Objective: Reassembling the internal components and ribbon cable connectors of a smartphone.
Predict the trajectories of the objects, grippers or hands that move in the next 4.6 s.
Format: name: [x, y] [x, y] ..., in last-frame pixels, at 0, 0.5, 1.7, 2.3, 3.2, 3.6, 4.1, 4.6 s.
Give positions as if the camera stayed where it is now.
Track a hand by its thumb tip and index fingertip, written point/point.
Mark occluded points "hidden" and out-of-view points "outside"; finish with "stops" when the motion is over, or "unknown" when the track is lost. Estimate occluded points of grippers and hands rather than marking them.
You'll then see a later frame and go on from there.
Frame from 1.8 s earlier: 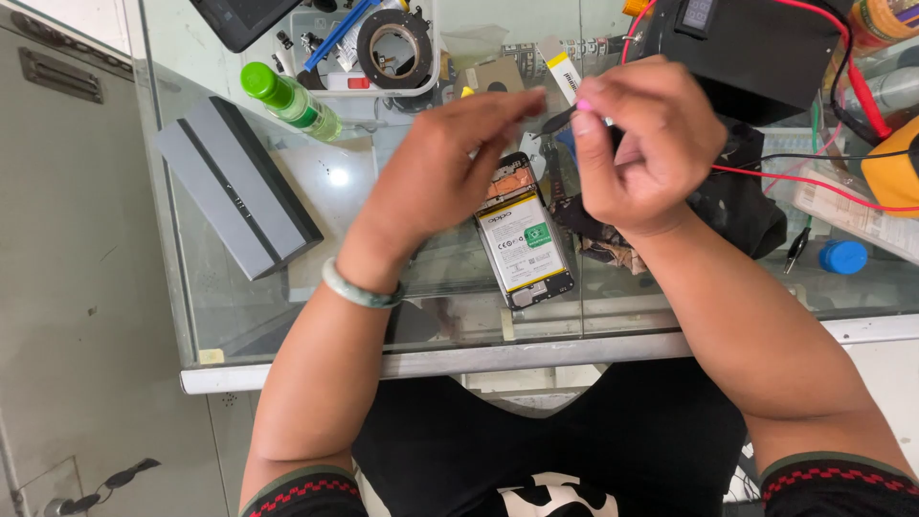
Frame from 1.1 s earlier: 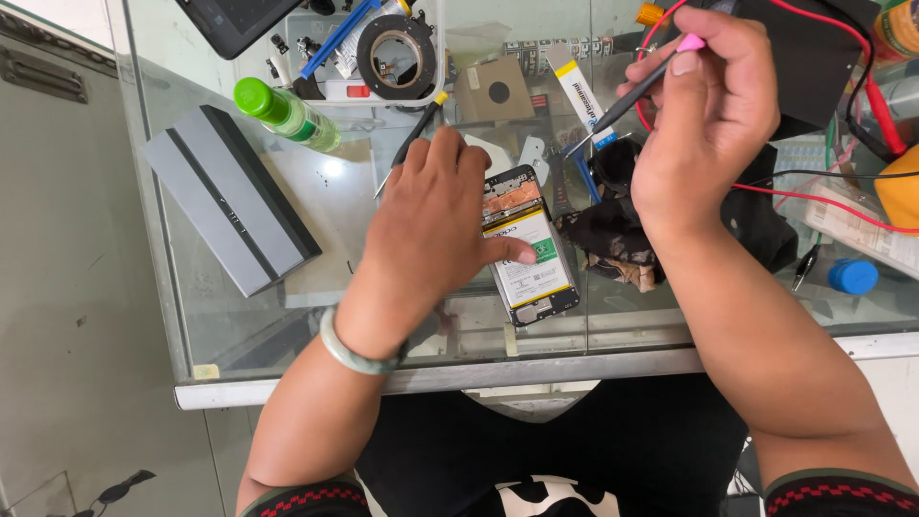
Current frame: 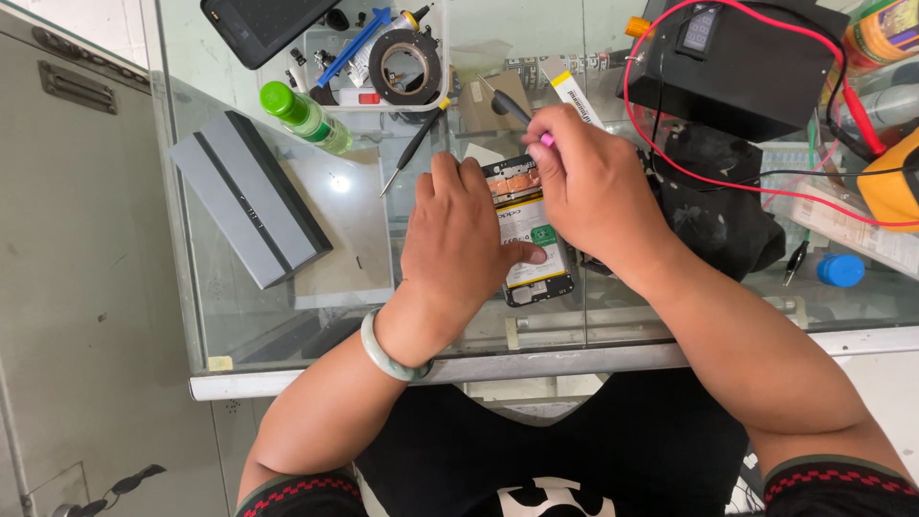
opened Oppo smartphone with exposed battery: [526, 231] [520, 222] [566, 226] [589, 246] [582, 251] [578, 256] [576, 262] [575, 266]
black screwdriver with pink cap: [515, 111] [516, 105] [720, 43] [670, 113] [645, 111] [648, 119] [648, 126] [650, 131]
left hand: [540, 262]/[470, 190] [533, 249]/[478, 155] [578, 263]/[600, 212] [585, 269]/[630, 228] [574, 256]/[633, 224] [567, 260]/[617, 236] [564, 266]/[615, 242] [558, 273]/[609, 254]
right hand: [534, 142]/[531, 137] [578, 137]/[527, 109] [805, 36]/[771, 26] [784, 92]/[711, 87] [736, 83]/[682, 96] [743, 96]/[690, 104] [745, 104]/[693, 109] [751, 108]/[695, 112]

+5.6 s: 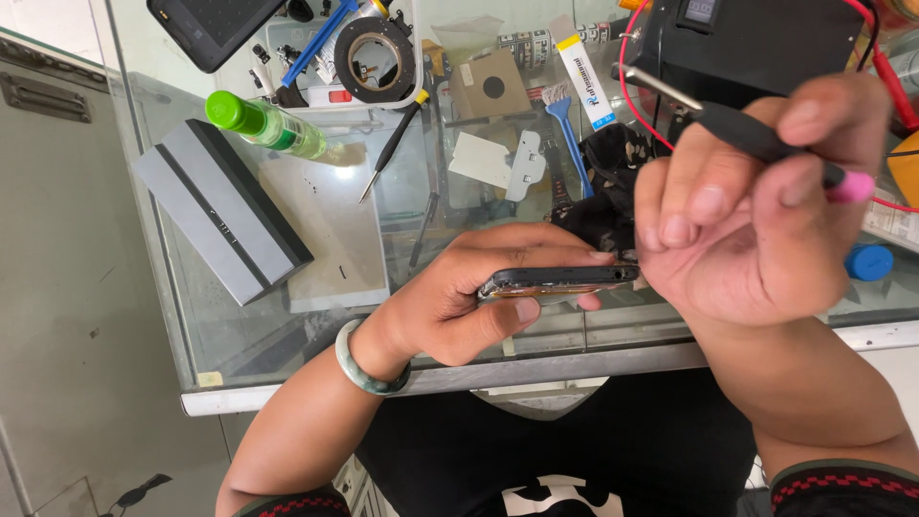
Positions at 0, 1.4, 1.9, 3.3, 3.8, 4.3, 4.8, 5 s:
opened Oppo smartphone with exposed battery: [557, 281] [559, 249] [571, 249] [568, 289] [566, 312] [565, 309] [564, 299] [566, 299]
black screwdriver with pink cap: [747, 132] [748, 261] [704, 258] [769, 282] [753, 393] [780, 381] [750, 373] [767, 336]
left hand: [540, 301]/[599, 260] [544, 269]/[593, 224] [552, 247]/[604, 232] [536, 311]/[596, 268] [526, 342]/[594, 284] [532, 327]/[590, 279] [525, 329]/[589, 268] [527, 329]/[589, 267]
right hand: [792, 167]/[790, 135] [686, 263]/[728, 262] [720, 277]/[676, 237] [714, 297]/[749, 292] [700, 355]/[768, 417] outside/[794, 413] [883, 487]/[738, 384] [765, 339]/[758, 350]

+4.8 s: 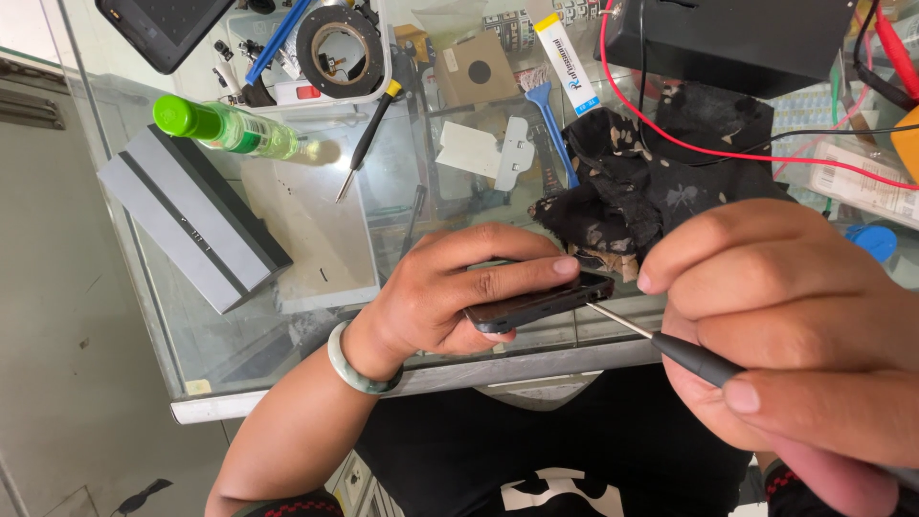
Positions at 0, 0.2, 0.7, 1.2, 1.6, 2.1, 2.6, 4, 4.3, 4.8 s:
opened Oppo smartphone with exposed battery: [538, 302] [541, 302] [542, 318] [543, 266] [542, 271] [533, 274] [524, 274] [549, 297] [553, 292] [556, 288]
black screwdriver with pink cap: [732, 379] [749, 341] [756, 317] [750, 226] [672, 132] [627, 116] [611, 104] [641, 109] [659, 105] [687, 51]
left hand: [497, 336]/[567, 267] [499, 336]/[567, 265] [533, 319]/[573, 287] [503, 285]/[565, 241] [514, 242]/[587, 250] [506, 226]/[580, 243] [502, 212]/[580, 237] [491, 261]/[565, 263] stops
right hand: [872, 510]/[722, 388] [746, 345]/[741, 354] [894, 340]/[755, 329] [832, 208]/[744, 213] [736, 41]/[673, 103] [656, 17]/[626, 96] [630, 20]/[603, 91] [666, 24]/[630, 88] [687, 32]/[649, 86] [771, 41]/[683, 33]

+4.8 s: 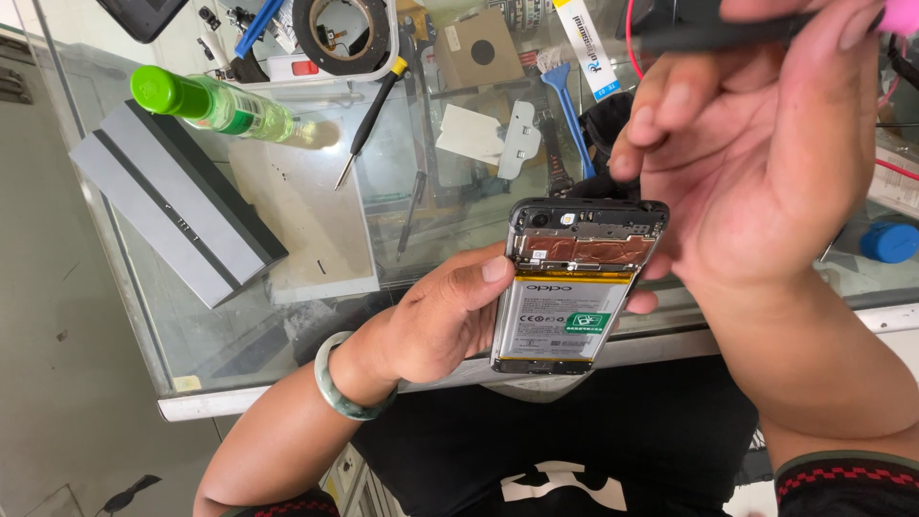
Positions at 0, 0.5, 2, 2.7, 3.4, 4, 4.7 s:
opened Oppo smartphone with exposed battery: [574, 287] [572, 291] [542, 305] [543, 306] [543, 313] stops
black screwdriver with pink cap: [747, 32] [723, 121] [609, 152] [594, 185] [582, 184] [575, 193] [571, 199]
left hand: [505, 260]/[585, 260] [509, 279]/[599, 270] [470, 277]/[603, 270] [476, 276]/[607, 273] [468, 278]/[601, 290] [469, 288]/[596, 291] [468, 294]/[593, 288]
right hand: [860, 20]/[737, 11] [783, 134]/[701, 117] [636, 188]/[595, 151] [599, 212]/[567, 197] [641, 208]/[555, 193] [635, 211]/[549, 206] [634, 217]/[548, 211]

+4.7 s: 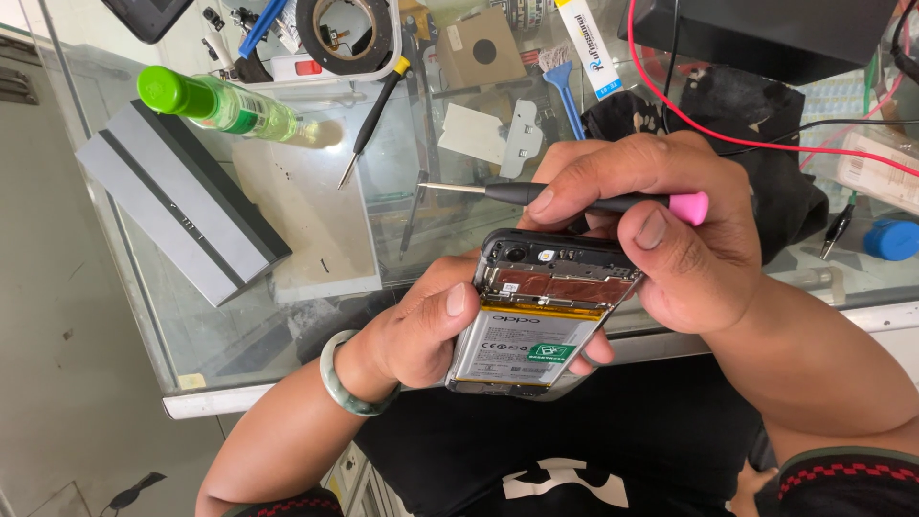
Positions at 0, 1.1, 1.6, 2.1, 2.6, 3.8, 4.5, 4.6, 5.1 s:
opened Oppo smartphone with exposed battery: [541, 313] [516, 243] [520, 239] [522, 242] [483, 231] [481, 247] [485, 259] [486, 258] [491, 254]
black screwdriver with pink cap: [572, 198] [631, 91] [614, 107] [635, 124] [686, 70] [484, 157] stops
flat white pry tool with yellow and blue bands: [587, 43] [587, 43] [587, 43] [587, 43] [587, 43] [562, 76] [656, 184] stops
small blue brush: [567, 98] [567, 98] [567, 98] [567, 98] [567, 98] [537, 131] [537, 146] stops
left hand: [469, 292]/[594, 286] [463, 230]/[551, 183] [484, 257]/[558, 237] [477, 288]/[549, 190] [418, 253]/[513, 156] [412, 259]/[518, 175] [420, 299]/[517, 220] [423, 297]/[520, 219] [426, 289]/[522, 215]
right hand: [635, 216]/[549, 209] [551, 160]/[568, 145] [555, 163]/[561, 166] [571, 181]/[587, 202] [657, 176]/[596, 126] [602, 100]/[586, 74] [706, 187]/[717, 118] [704, 176]/[708, 116] [702, 190]/[713, 127]

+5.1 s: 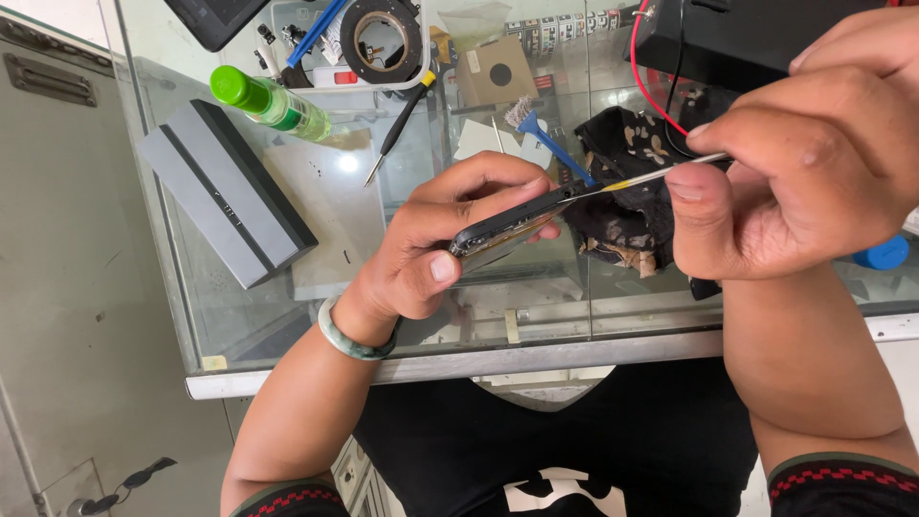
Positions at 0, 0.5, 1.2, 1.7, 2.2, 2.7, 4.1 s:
flat white pry tool with yellow and blue bands: [650, 175] [629, 160] [619, 137] [601, 133] [609, 145] [611, 154] [611, 173]
left hand: [452, 256]/[538, 199] [464, 227]/[548, 229] [460, 182]/[554, 198] [483, 170]/[554, 194] [489, 174]/[560, 200] [492, 171]/[560, 204] [505, 181]/[561, 215]
right hand: [694, 177]/[705, 129] [661, 146]/[679, 125] [642, 107]/[674, 118] [586, 135]/[608, 138] [559, 149]/[613, 154] [568, 132]/[642, 167] [578, 152]/[644, 182]

